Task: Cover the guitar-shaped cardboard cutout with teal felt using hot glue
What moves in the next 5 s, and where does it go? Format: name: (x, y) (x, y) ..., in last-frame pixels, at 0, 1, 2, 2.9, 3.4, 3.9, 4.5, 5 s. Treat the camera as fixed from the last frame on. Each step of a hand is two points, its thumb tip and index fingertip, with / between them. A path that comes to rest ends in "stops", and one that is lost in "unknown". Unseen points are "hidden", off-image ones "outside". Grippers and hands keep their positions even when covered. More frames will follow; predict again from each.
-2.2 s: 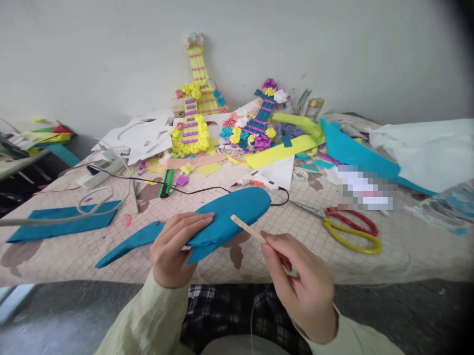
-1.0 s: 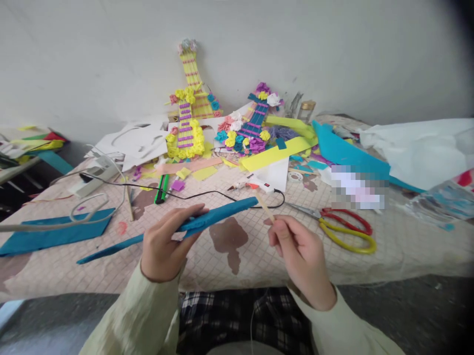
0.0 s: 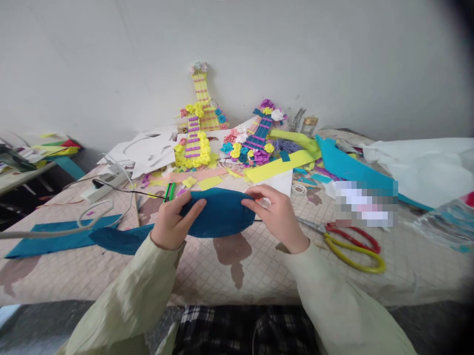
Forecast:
teal felt-covered guitar cutout: (196, 215) (202, 251) stops
left hand: (203, 203)/(186, 216) (221, 278)/(234, 266) (234, 280)/(231, 282) (248, 276)/(244, 277) (245, 271)/(243, 274) (245, 271)/(242, 275) (245, 270)/(242, 274) (246, 268)/(243, 267)
right hand: (244, 201)/(246, 198) (261, 265)/(250, 260) (253, 271)/(244, 266) (250, 266)/(249, 272) (254, 261)/(248, 263) (252, 270)/(252, 266) (254, 275)/(245, 269) (255, 270)/(245, 268)

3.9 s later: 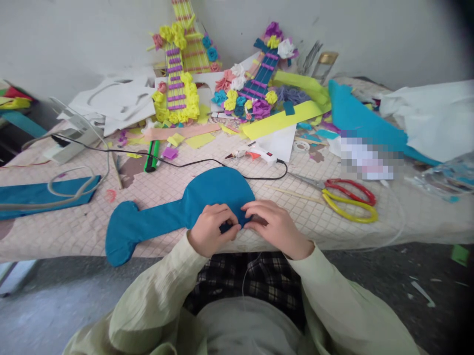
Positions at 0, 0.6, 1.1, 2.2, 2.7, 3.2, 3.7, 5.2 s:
left hand: (238, 226)/(235, 230) (238, 225)/(236, 228) (240, 223)/(236, 223) (241, 232)/(234, 225) (227, 245)/(226, 234) (229, 235)/(226, 236) (229, 232)/(225, 234) (221, 233)/(218, 236)
right hand: (245, 224)/(246, 221) (248, 228)/(238, 224) (248, 224)/(239, 223) (242, 223)/(249, 211) stops

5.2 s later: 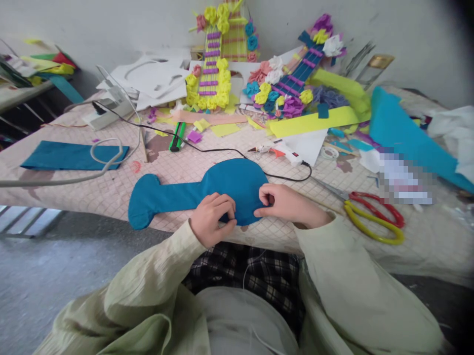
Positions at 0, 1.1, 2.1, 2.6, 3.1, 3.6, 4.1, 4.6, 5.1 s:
left hand: (235, 220)/(231, 223) (237, 215)/(240, 223) (235, 215)/(235, 219) (234, 215)/(234, 221) (234, 216)/(234, 221) (233, 216)/(234, 221) (234, 215)/(234, 220) (229, 214)/(234, 214) (231, 229)/(239, 220)
right hand: (256, 213)/(269, 206) (256, 214)/(268, 207) (261, 234)/(251, 220) (254, 223)/(251, 221) (249, 220)/(252, 222) (247, 227)/(253, 220) (247, 218)/(257, 221) stops

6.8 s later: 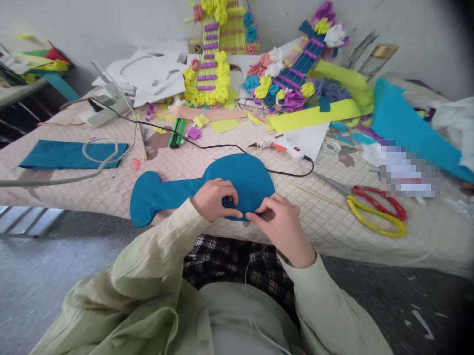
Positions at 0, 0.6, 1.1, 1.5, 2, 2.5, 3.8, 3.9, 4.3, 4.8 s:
left hand: (243, 217)/(234, 206) (243, 215)/(237, 208) (240, 211)/(237, 208) (227, 225)/(240, 219) (233, 229)/(243, 219) (234, 229)/(242, 217) (232, 228)/(245, 220) (232, 228)/(245, 220) (234, 230)/(246, 220) (234, 229)/(250, 218)
right hand: (248, 214)/(260, 216) (249, 214)/(251, 215) (251, 219)/(238, 220) (250, 216)/(238, 217) (259, 219)/(253, 214) (251, 216)/(252, 219) (253, 208)/(260, 205) stops

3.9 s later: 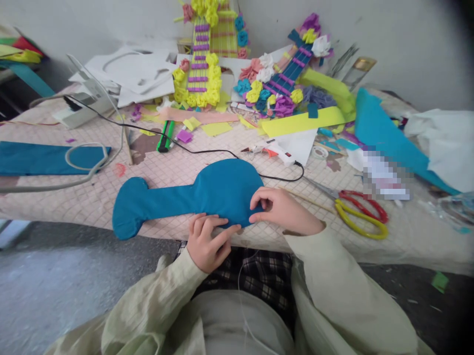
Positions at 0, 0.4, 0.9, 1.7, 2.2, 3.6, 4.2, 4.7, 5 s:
left hand: (225, 237)/(238, 228) (228, 238)/(240, 228) (227, 238)/(244, 226) (226, 233)/(244, 225) (232, 236)/(245, 226) (242, 224)/(254, 221) stops
right hand: (248, 218)/(254, 212) (249, 218)/(254, 211) (249, 217)/(254, 211) (248, 220)/(257, 207) (248, 217)/(256, 207) (289, 195)/(290, 196) (312, 228)/(312, 231) (283, 237)/(278, 241) (251, 236)/(239, 238)

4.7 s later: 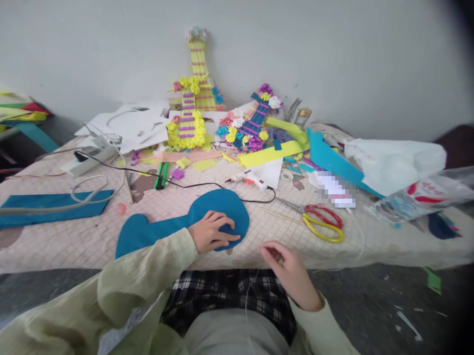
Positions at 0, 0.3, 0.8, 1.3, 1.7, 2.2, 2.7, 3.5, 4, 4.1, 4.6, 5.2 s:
teal felt-covered guitar cutout: (196, 225) (193, 223) (194, 218) (214, 180) (194, 141) (190, 146) (186, 145) (195, 149) (189, 156) (187, 163) (190, 170) (191, 176)
white hot glue gun: (251, 178) (251, 178) (251, 178) (251, 178) (251, 178) (244, 176) (260, 165) (250, 172) stops
small white tape roll: (287, 177) (287, 177) (287, 177) (287, 177) (287, 177) (287, 177) (287, 177) (286, 173) (285, 170) (281, 169) (248, 182) (299, 184)
left hand: (229, 244)/(240, 239) (229, 244)/(240, 239) (198, 266)/(210, 264) (199, 197)/(197, 194) (188, 150)/(184, 153) (181, 155)/(178, 159) (175, 154)/(172, 159) (186, 157)/(182, 160) (184, 160)/(180, 164) (184, 166)/(180, 170) (180, 192)/(178, 186) (197, 195)/(197, 185)
right hand: (262, 251)/(261, 256) (238, 253)/(230, 258) (229, 233)/(227, 244) (248, 216)/(249, 228) (255, 176)/(260, 187) (250, 180)/(252, 181) (262, 172)/(265, 175) (282, 174)/(280, 173) (290, 169)/(288, 172) (290, 166)/(286, 171) (259, 179)/(256, 185) (288, 180)/(289, 178)

